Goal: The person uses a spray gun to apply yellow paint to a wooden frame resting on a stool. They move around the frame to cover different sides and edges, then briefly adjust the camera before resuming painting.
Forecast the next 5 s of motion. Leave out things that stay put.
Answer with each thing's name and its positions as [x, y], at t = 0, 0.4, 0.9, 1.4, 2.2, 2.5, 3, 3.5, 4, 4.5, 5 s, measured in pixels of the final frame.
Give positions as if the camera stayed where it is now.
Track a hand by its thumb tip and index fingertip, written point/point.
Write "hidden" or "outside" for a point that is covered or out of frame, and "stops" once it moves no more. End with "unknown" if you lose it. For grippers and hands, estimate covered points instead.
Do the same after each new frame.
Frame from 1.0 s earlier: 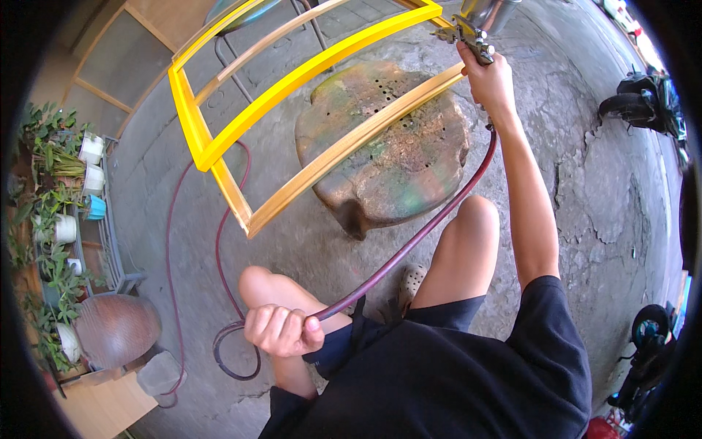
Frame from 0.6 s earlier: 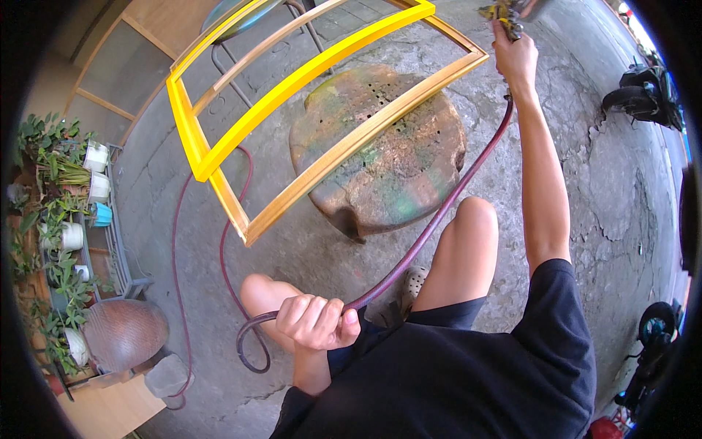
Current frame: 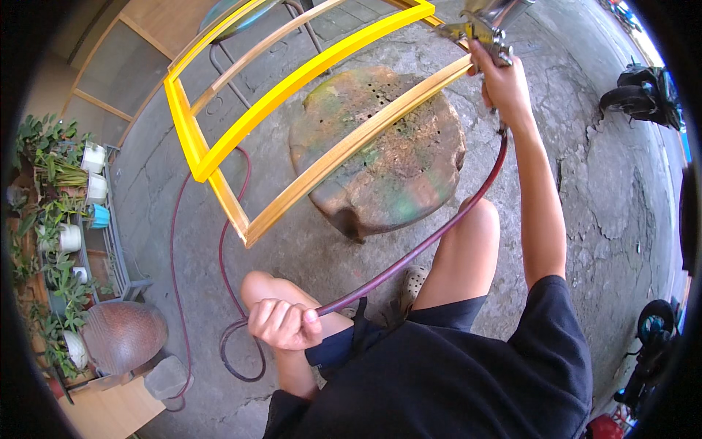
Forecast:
metal spray gun with paint cup: [485, 30] [511, 20] [360, 89] [241, 162] [304, 129] [238, 195] [295, 131] [418, 160] [438, 166] [445, 165] [442, 178]
dark red air hose: [351, 297] [337, 302] [271, 339] [248, 352] [244, 334] [236, 347] [251, 333] [298, 306] [313, 276] [318, 277] [320, 281]
left hand: [311, 305]/[301, 314] [304, 309]/[298, 314] [218, 345]/[226, 354] [196, 364]/[207, 372] [196, 349]/[207, 360] [187, 353]/[199, 363] [202, 344]/[211, 356] [253, 294]/[251, 309] [273, 266]/[265, 279] [280, 262]/[270, 274] [283, 266]/[273, 277]
right hand: [471, 44]/[473, 64] [490, 35]/[490, 56] [345, 137]/[358, 143] [243, 214]/[255, 200] [288, 177]/[304, 174] [240, 249]/[251, 240] [287, 181]/[307, 179] [395, 207]/[390, 201] [398, 209]/[405, 205] [402, 215]/[412, 209] [405, 227]/[409, 215]

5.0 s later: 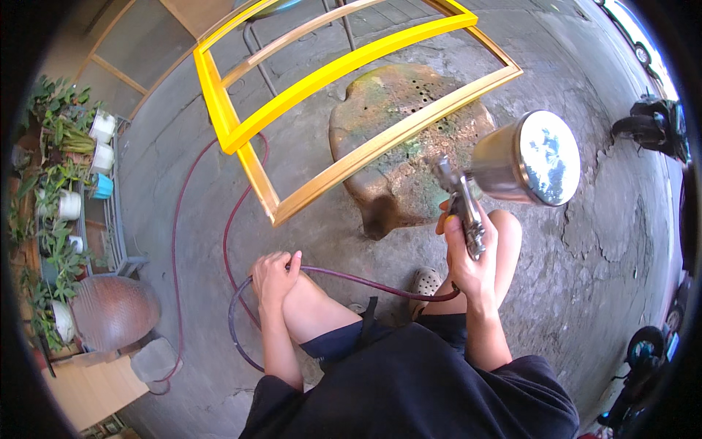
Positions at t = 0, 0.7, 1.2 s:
metal spray gun with paint cup: [480, 176] [454, 188] [457, 172]
right hand: [443, 219]/[446, 209] [427, 241]/[430, 226] [423, 227]/[426, 215]

